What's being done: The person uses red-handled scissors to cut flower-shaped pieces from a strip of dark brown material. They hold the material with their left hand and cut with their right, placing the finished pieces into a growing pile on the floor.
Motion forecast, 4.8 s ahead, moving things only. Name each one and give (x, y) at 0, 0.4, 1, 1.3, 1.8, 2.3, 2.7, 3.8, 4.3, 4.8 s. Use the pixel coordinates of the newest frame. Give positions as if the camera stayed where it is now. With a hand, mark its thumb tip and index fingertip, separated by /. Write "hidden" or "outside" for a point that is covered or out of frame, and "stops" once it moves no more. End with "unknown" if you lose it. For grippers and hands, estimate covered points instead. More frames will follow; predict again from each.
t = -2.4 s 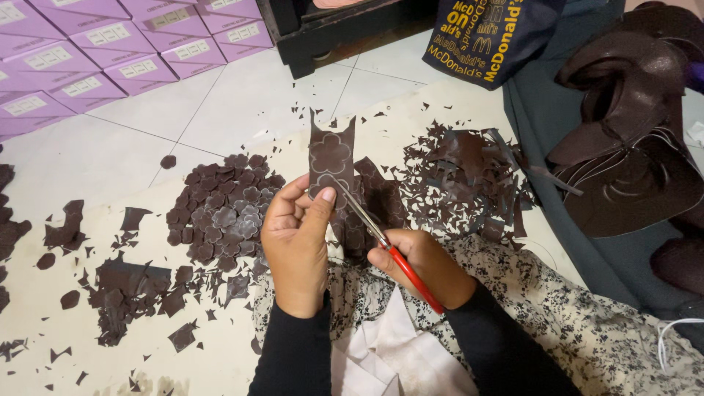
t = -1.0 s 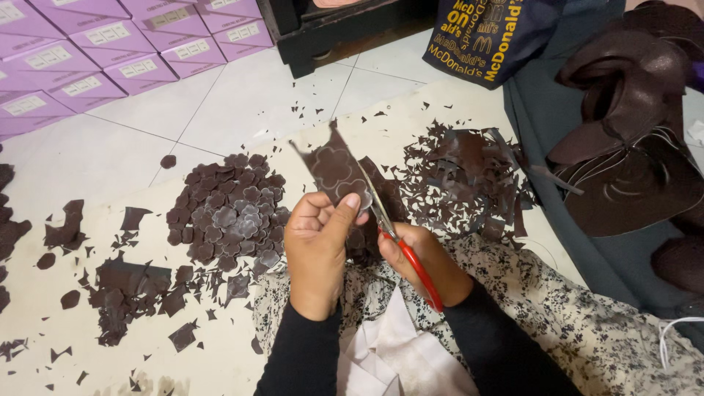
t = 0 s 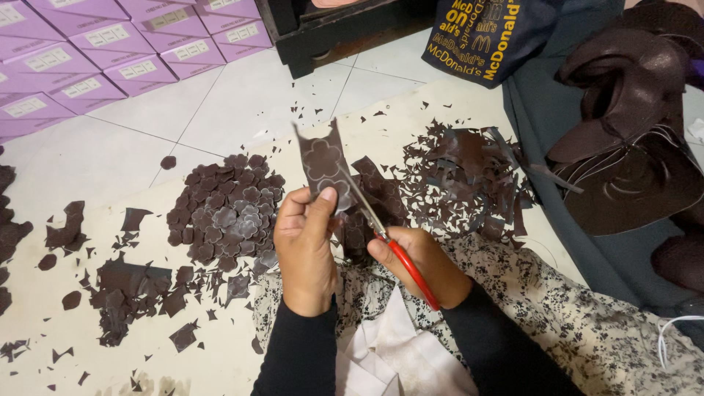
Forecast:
dark brown strip with flower outlines: (323, 163) (334, 160) (330, 163) (344, 167) (354, 173) (358, 168) (359, 178) (368, 184) (366, 174) (370, 178)
dark brown flower cutout: hidden hidden hidden hidden hidden hidden (332, 200) (339, 205) (346, 204) (347, 208)
left hand: (325, 194)/(324, 193) (334, 194)/(333, 195) (332, 197)/(329, 198) (336, 201)/(334, 201) (337, 199)/(334, 198) (340, 197)/(332, 181) (339, 205)/(324, 188) (344, 206)/(335, 195) (348, 204)/(345, 206) (348, 208)/(346, 212)

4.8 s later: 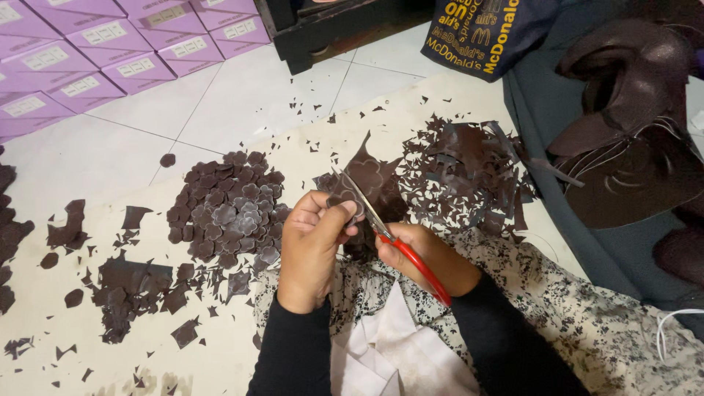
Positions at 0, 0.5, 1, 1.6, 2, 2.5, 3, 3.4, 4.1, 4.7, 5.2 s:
dark brown flower cutout: (345, 205) (343, 202) (339, 198) (333, 202) (334, 204) (334, 197) (339, 193) (334, 194) (335, 188) stops
left hand: (346, 205)/(344, 208) (344, 202)/(349, 201) (339, 196)/(341, 200) (337, 199)/(339, 197) (340, 203)/(342, 205) (343, 199)/(345, 196) (347, 199)/(354, 192) (340, 198)/(348, 193) stops
right hand: (376, 252)/(388, 260) (374, 253)/(386, 260) (376, 245)/(387, 258) (375, 245)/(393, 261) (374, 249)/(390, 260) (372, 242)/(391, 258) (374, 237)/(386, 253) (376, 240)/(391, 257) (372, 244)/(378, 251) (374, 242)/(375, 246) (375, 239)/(373, 245)

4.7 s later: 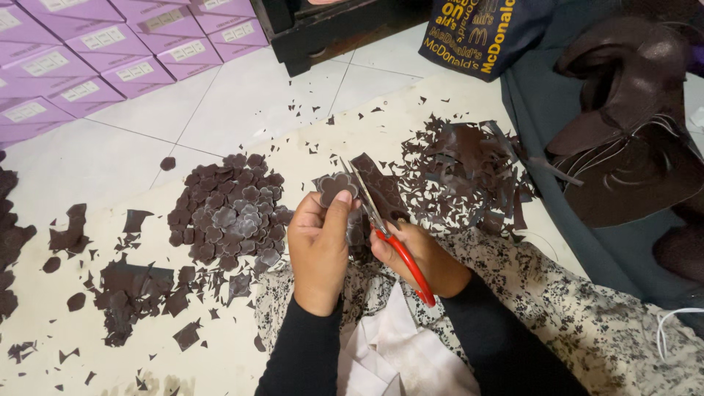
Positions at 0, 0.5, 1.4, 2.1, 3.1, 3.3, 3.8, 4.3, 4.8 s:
red-handled scissors: (386, 233) (386, 234) (387, 240) (390, 241) (387, 235) (386, 236) (429, 205) (439, 188) (448, 184)
dark brown flower cutout: (338, 189) (336, 191) (330, 198) (328, 195) (337, 199) (337, 198) (335, 201) (295, 188) hidden
left hand: (342, 197)/(348, 198) (343, 198)/(348, 199) (335, 206)/(338, 211) (330, 201)/(334, 206) (341, 202)/(357, 194) (343, 199)/(358, 192) (335, 202)/(350, 195) (298, 186)/(313, 189) (379, 218)/(383, 208)
right hand: (373, 244)/(374, 247) (374, 240)/(372, 246) (373, 254)/(379, 254) (375, 252)/(385, 259) (374, 244)/(380, 258) (373, 244)/(384, 261) (395, 227)/(408, 221) (402, 211)/(416, 208) (408, 210)/(418, 205)

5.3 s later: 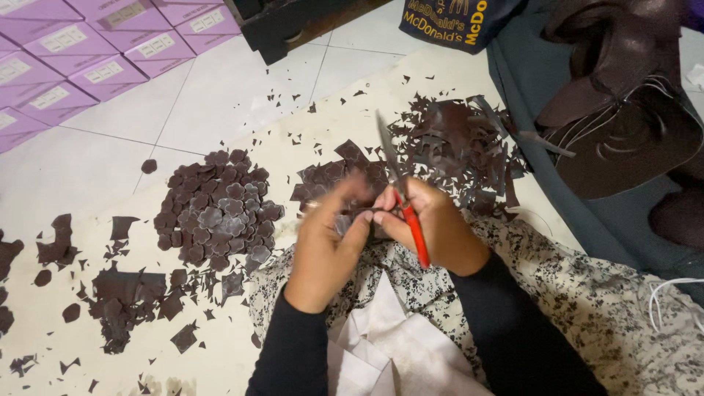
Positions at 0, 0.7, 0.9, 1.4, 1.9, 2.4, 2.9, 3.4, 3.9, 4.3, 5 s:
red-handled scissors: (404, 200) (432, 177) (412, 186) (368, 232) (364, 227) (360, 226) (362, 225) (363, 226) (369, 228) (369, 229) (373, 232)
dark brown strip with flower outlines: (372, 210) (357, 216) (325, 187) (291, 182) (309, 182) (309, 181) (305, 184) (303, 184) (303, 189) (301, 191) (306, 194)
left hand: (363, 215)/(347, 177) (360, 208)/(359, 204) (314, 191)/(307, 194) (283, 190)/(275, 194) (311, 189)/(304, 191) (313, 190)/(309, 191) (306, 191)/(300, 194) (305, 187)/(296, 192) (306, 193)/(297, 197) (303, 195)/(292, 201) (308, 201)/(296, 202)
right hand: (381, 221)/(390, 212) (389, 204)/(405, 198) (376, 216)/(390, 209) (350, 254)/(369, 250) (348, 240)/(358, 245) (344, 230)/(346, 245) (348, 235)/(369, 251) (349, 239)/(364, 251) (353, 237)/(370, 250) (353, 241)/(373, 254) (356, 247)/(372, 254)

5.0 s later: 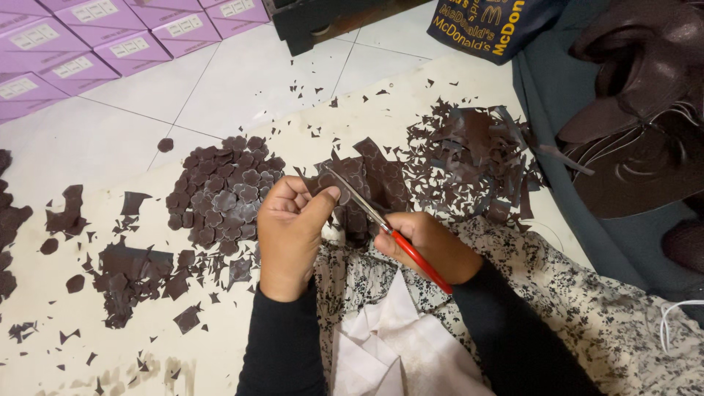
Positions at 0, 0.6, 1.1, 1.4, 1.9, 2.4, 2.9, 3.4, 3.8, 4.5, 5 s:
red-handled scissors: (392, 230) (393, 225) (390, 222) (393, 224) (389, 225) (389, 228) (390, 227) (391, 214) (388, 219) (390, 228) (390, 228)
dark brown strip with flower outlines: (331, 185) (339, 189) (340, 186) (333, 187) (331, 186) (327, 191) (328, 188) (340, 162) (336, 171) (331, 177) (329, 182)
left hand: (332, 192)/(321, 192) (346, 194)/(339, 188) (347, 188)/(342, 188) (338, 188)/(337, 179) (337, 185)/(341, 180) (335, 187)/(340, 183) (341, 194)/(341, 187) (347, 180)/(353, 177) (347, 181)/(351, 172) (339, 189)/(347, 182) (338, 193)/(344, 186)
right hand: (374, 243)/(388, 252) (376, 236)/(391, 247) (374, 229)/(387, 245) (376, 231)/(392, 248) (373, 235)/(390, 251) (372, 238)/(392, 254) (374, 238)/(395, 248) (375, 222)/(395, 240) (371, 230)/(384, 244) (375, 238)/(386, 249) (373, 238)/(389, 251)

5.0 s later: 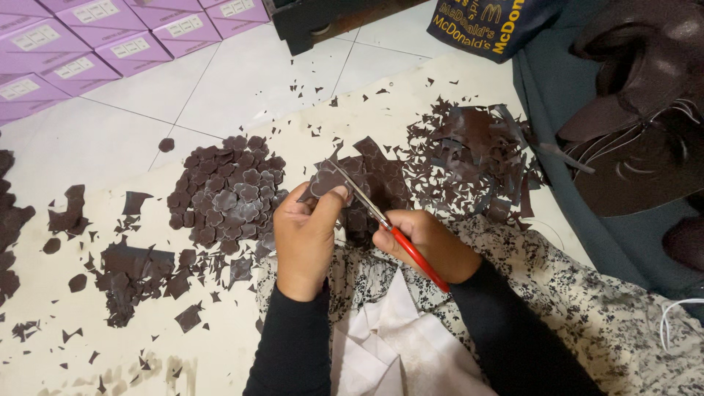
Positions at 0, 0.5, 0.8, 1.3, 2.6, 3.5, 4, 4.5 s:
dark brown strip with flower outlines: (330, 181) (335, 181) (344, 186) (345, 181) (322, 182) (324, 188) (323, 188) (335, 179)
left hand: (339, 192)/(345, 185) (341, 190)/(355, 190) (347, 193)/(361, 195) (348, 186)/(362, 186) (329, 181)/(332, 177) (338, 190)/(340, 194) (338, 191)/(338, 196) (346, 186)/(351, 184)
right hand: (374, 237)/(390, 250) (376, 239)/(387, 247) (380, 236)/(394, 247) (373, 230)/(386, 247) (370, 245)/(387, 244) (373, 238)/(391, 254) (373, 239)/(388, 253) (372, 235)/(376, 244)

